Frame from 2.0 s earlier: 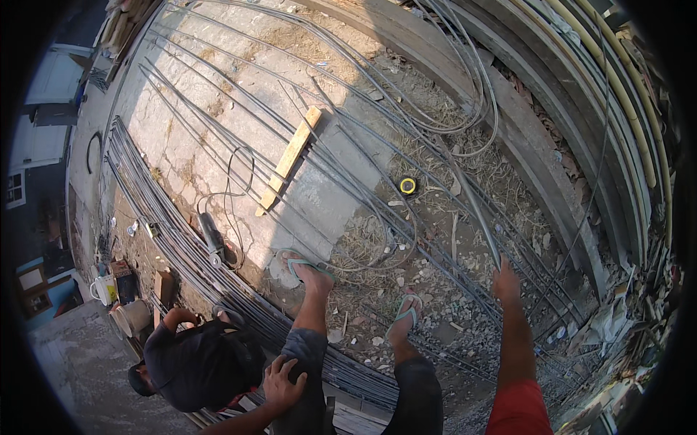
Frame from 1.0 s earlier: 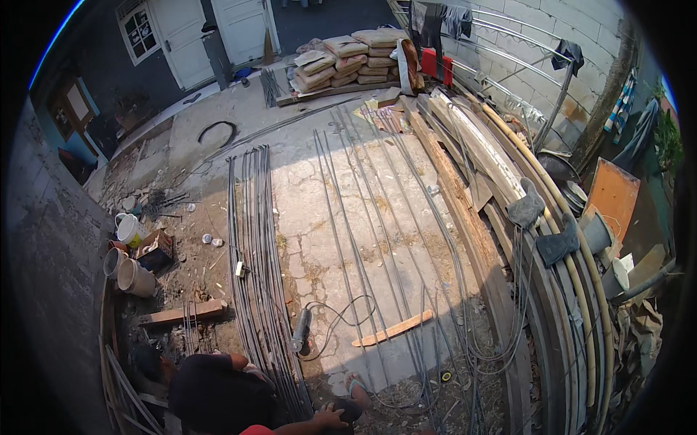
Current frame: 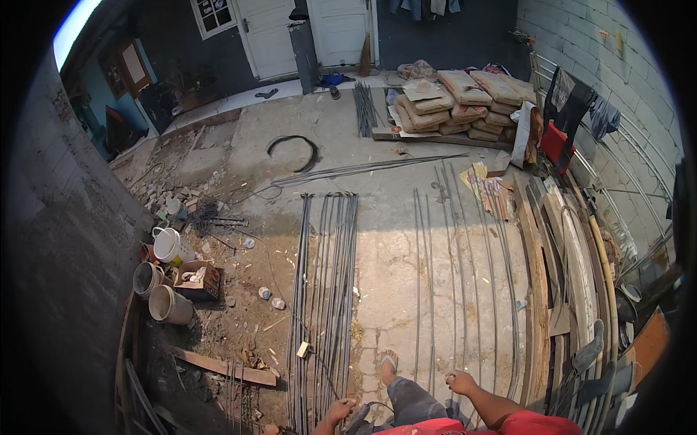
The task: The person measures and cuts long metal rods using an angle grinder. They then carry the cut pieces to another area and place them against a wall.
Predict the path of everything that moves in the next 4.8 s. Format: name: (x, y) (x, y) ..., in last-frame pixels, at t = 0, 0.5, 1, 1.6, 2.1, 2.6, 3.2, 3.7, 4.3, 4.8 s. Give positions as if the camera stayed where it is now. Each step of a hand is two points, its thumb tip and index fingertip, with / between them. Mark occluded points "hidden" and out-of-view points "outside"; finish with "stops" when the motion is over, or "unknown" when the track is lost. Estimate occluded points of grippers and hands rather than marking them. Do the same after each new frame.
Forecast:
long U-bent metal rod: (432, 315) (432, 315) (432, 315) (432, 315) (432, 315) (414, 380) (417, 363) (416, 380) (422, 392) (418, 346)
straight metal rod: (430, 266) (430, 266) (430, 266) (430, 266) (430, 266) (424, 312) (438, 297) (438, 297) (444, 366) (425, 293)
left hand: (354, 401)/(356, 404) (294, 354)/(293, 352) (384, 211)/(381, 213) (422, 322)/(423, 322) (428, 323)/(426, 321) (432, 329)/(439, 335) (435, 312)/(438, 314) (425, 321)/(430, 321) (439, 314)/(442, 316) (422, 303)/(419, 298)
right hand: (448, 378)/(446, 378) (442, 348)/(441, 349) (368, 386)/(367, 387) (367, 390)/(361, 390) (397, 419)/(393, 423) outside outside outside (437, 421)/(442, 419) (419, 404)/(421, 404)

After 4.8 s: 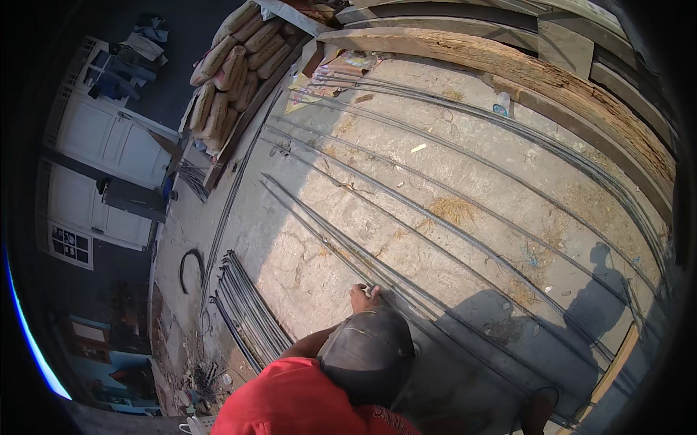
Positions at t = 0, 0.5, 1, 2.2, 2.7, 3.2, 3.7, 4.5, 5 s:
long U-bent metal rod: (446, 337) (423, 304) (421, 311) (425, 303) (476, 350) (500, 372) (526, 389) (488, 373) (420, 305)
long U-bent metal rod: (438, 344) (408, 310) (410, 315) (419, 306) (472, 352) (498, 376) (522, 388) (486, 377) (416, 308)
straight metal rod: (376, 266) (385, 253) (385, 253) (385, 253) (385, 253) (465, 305) (485, 342) (459, 347) (358, 256)
left hand: (380, 288)/(370, 285) (397, 282)/(401, 286) (385, 291)/(398, 294) (403, 282)/(412, 283) (393, 278)/(387, 285) (524, 365)/(524, 352) (502, 389)/(521, 370) (551, 338)/(560, 315) (399, 305)/(396, 302)
right hand: (527, 404)/(532, 396) (504, 378)/(505, 372) (492, 376)/(494, 373) (506, 355)/(512, 344) (508, 382)/(516, 372) (537, 398)/(528, 395) outside outside (574, 397)/(587, 393)

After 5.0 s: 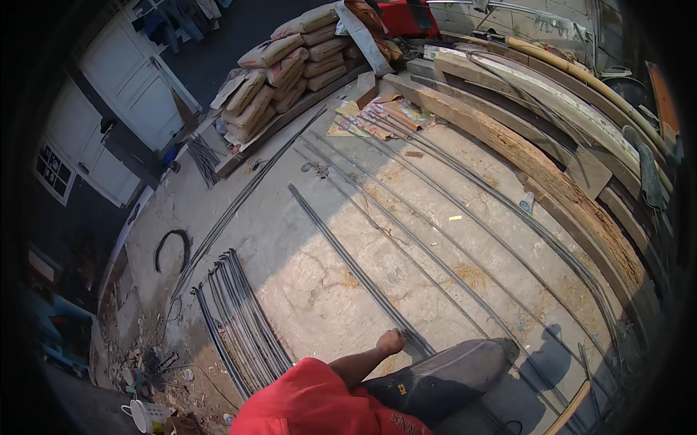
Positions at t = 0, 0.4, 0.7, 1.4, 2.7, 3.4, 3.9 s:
long U-bent metal rod: (414, 340) (479, 399) (498, 414) stops
long U-bent metal rod: (411, 343) (477, 400) (496, 417) stops
straight metal rod: (372, 288) (412, 318) (510, 427) stops
left hand: (405, 338)/(400, 334) (446, 338)/(442, 337) (495, 396)/(509, 381) (585, 388)/(587, 368) unknown

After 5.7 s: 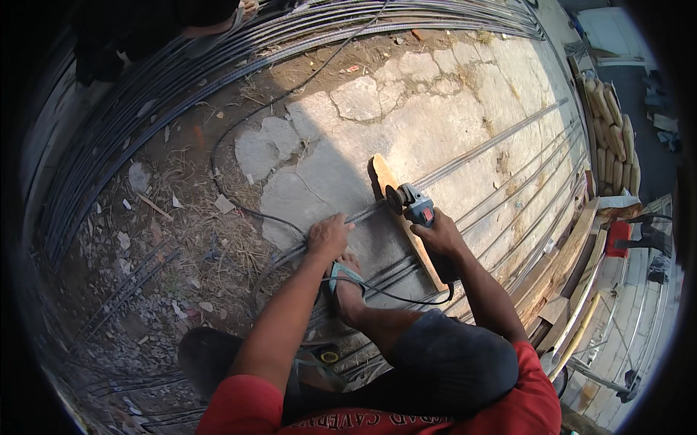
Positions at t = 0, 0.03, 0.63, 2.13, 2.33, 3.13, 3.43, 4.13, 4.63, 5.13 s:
angle grinder: (425, 223) (425, 222) (425, 223) (489, 261) (491, 257) (433, 222) (424, 225) (433, 236) stops
long U-bent metal rod: (441, 174) (441, 173) (439, 173) (450, 178) (450, 178) (453, 169) (444, 174) (453, 198) (448, 199) (455, 195)
straight metal rod: (490, 146) (490, 146) (490, 146) (492, 154) (494, 166) (495, 154) stops
left hand: (351, 225)/(342, 218) (351, 225)/(343, 219) (352, 224)/(343, 221) (398, 203)/(395, 201) (411, 232)/(408, 230) (351, 222)/(340, 222) (355, 221)/(344, 224) (356, 244)/(356, 241) (367, 236)/(360, 235) (372, 233)/(364, 235)
right hand: (415, 228)/(431, 218) (415, 228)/(430, 219) (416, 228)/(431, 218) (491, 255)/(486, 256) (493, 252)/(489, 253) (424, 229)/(435, 215) (416, 233)/(428, 218) (422, 241)/(432, 228) stops

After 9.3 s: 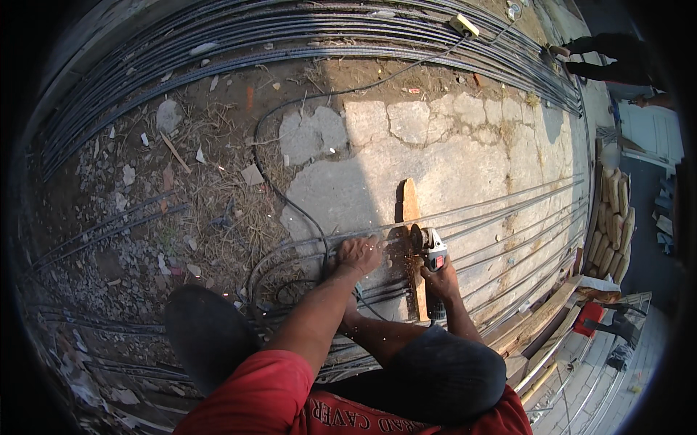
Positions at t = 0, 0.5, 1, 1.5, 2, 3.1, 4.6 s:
angle grinder: (436, 261) (435, 263) (433, 264) (445, 260) (440, 251) stops
left hand: (384, 244)/(373, 244) (384, 244)/(373, 243) (384, 245)/(374, 244) (363, 229)/(352, 230) (374, 232)/(363, 230) (375, 233)/(365, 225) (376, 233)/(366, 223)
right hand: (424, 268)/(439, 257) (424, 270)/(439, 258) (423, 270)/(438, 259) (435, 264)/(444, 256) (431, 255)/(444, 245) (427, 252)/(440, 241) (428, 254)/(439, 241)

